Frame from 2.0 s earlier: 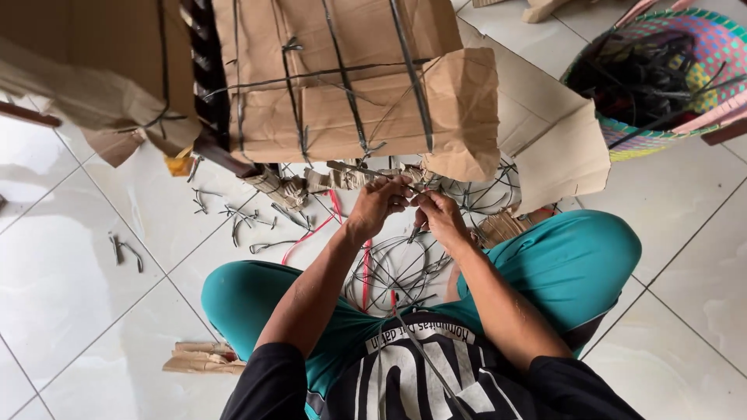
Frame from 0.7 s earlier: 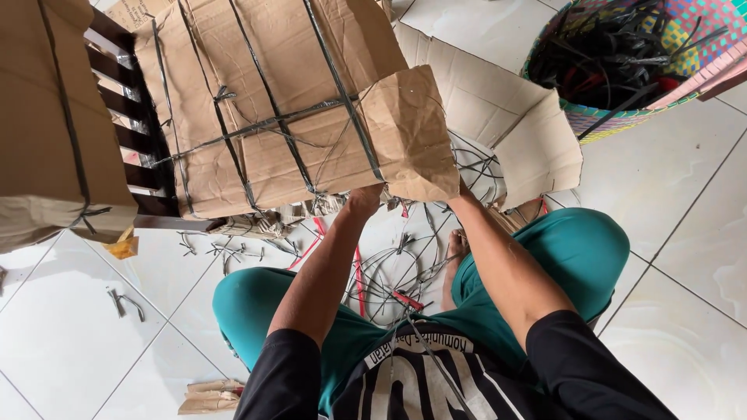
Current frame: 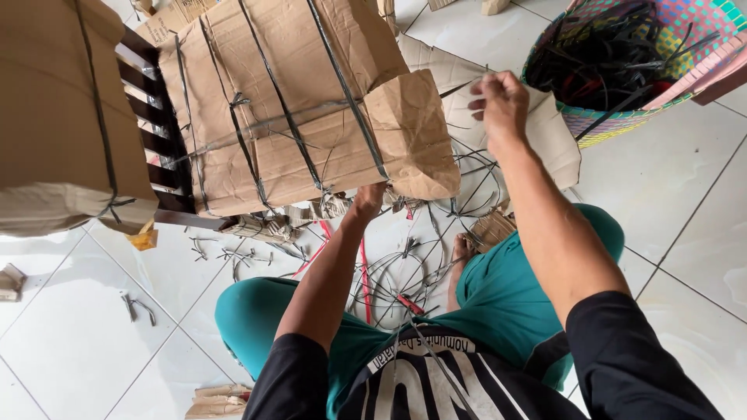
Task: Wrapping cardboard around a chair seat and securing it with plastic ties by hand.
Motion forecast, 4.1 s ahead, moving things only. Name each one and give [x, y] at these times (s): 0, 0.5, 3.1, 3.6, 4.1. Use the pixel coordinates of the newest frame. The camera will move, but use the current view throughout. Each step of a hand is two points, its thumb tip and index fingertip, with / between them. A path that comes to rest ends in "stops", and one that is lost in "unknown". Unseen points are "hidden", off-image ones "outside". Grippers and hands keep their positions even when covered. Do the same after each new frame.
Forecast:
long black plastic tie: [453, 90] [442, 104] [492, 213] [498, 181] [473, 158]
left hand: [379, 176]/[378, 168] [352, 222]/[359, 215] [471, 208]/[472, 211] [475, 196]/[480, 185] [466, 173]/[471, 160]
right hand: [484, 78]/[480, 84] [534, 50]/[530, 58] unknown

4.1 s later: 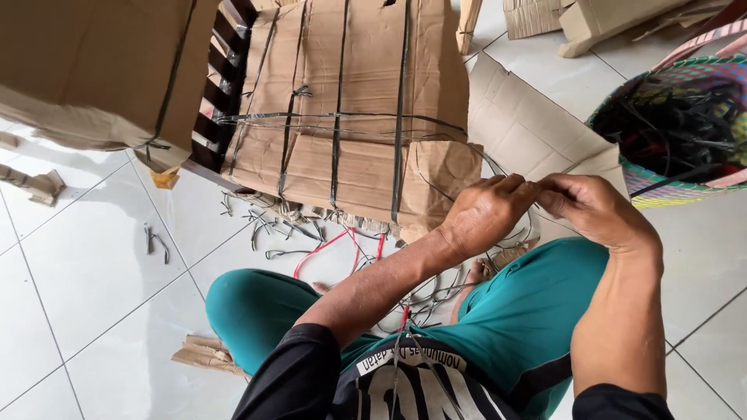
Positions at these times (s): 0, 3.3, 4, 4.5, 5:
long black plastic tie: [535, 187] [476, 125] [474, 124] [453, 95] [459, 104]
left hand: [524, 199]/[535, 187] [463, 132]/[460, 130] [469, 119]/[472, 117] [440, 94]/[441, 72] [454, 95]/[454, 69]
right hand: [540, 196]/[532, 197] [720, 48]/outside [488, 111]/[470, 110] [524, 80]/[497, 104] [466, 100]/[460, 118]

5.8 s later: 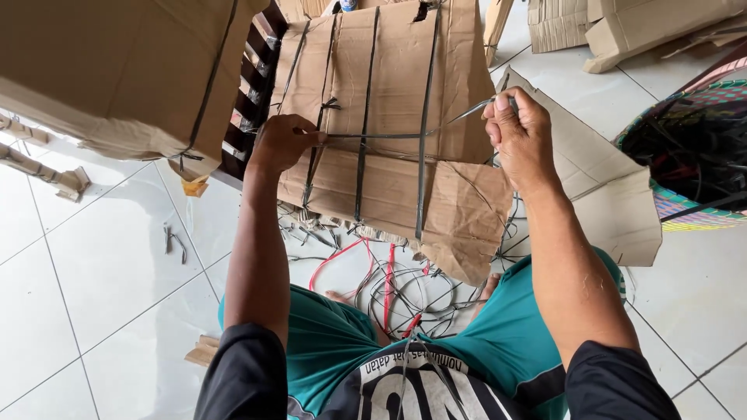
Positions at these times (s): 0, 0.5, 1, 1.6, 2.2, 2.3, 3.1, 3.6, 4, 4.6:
left hand: [324, 140]/[313, 134] [326, 141]/[311, 142] [296, 124]/[296, 117] [304, 121]/[305, 131] [318, 127]/[319, 114] [313, 124]/[318, 111] [282, 140]/[286, 137] [280, 136]/[276, 133] [275, 124]/[277, 126] [274, 125]/[276, 119]
right hand: [500, 92]/[484, 115] [503, 91]/[484, 111] [496, 95]/[479, 113] [495, 100]/[479, 117] [497, 102]/[482, 120] [501, 101]/[486, 119] [540, 91]/[522, 111] [535, 91]/[519, 111] [519, 98]/[502, 119] [515, 98]/[499, 117]

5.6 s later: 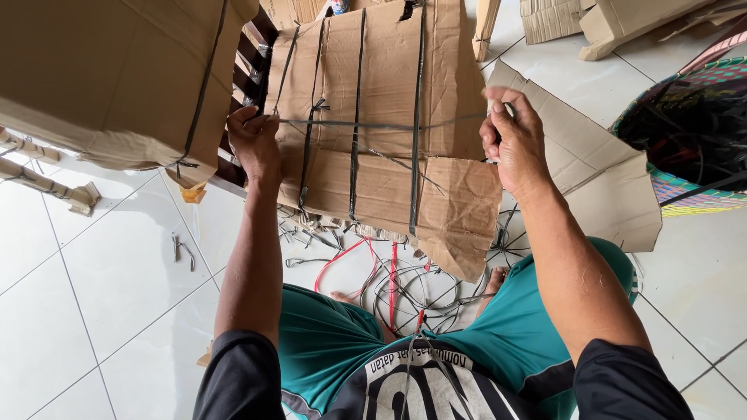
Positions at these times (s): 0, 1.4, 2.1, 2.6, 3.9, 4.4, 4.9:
long black plastic tie: [391, 126] [372, 129] [378, 135] [398, 130] [394, 126] stops
left hand: [274, 118]/[254, 109] [458, 148]/[462, 129] [476, 124]/[475, 122] [355, 134]/[358, 113] [306, 128]/[307, 120] [310, 134]/[310, 131] [310, 134]/[313, 141]
right hand: [496, 103]/[482, 110] [453, 128]/[456, 146] [443, 123]/[441, 141] [457, 112]/[448, 133] [476, 104]/[465, 121] stops

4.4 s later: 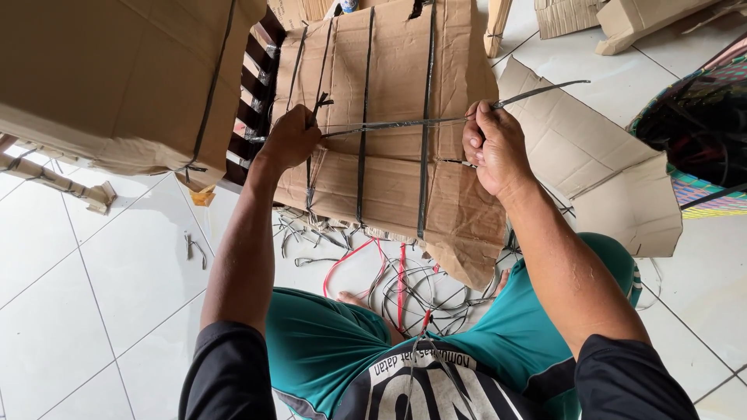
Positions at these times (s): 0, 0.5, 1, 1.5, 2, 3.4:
left hand: [315, 135]/[315, 132] [315, 135]/[318, 142] [312, 115]/[311, 98] [298, 126]/[296, 92] [307, 129]/[315, 127] [319, 131]/[305, 121]
right hand: [485, 102]/[473, 114] [482, 102]/[469, 115] [488, 97]/[476, 113] [489, 97]/[478, 115] [527, 85]/[514, 108] [531, 87]/[516, 108]

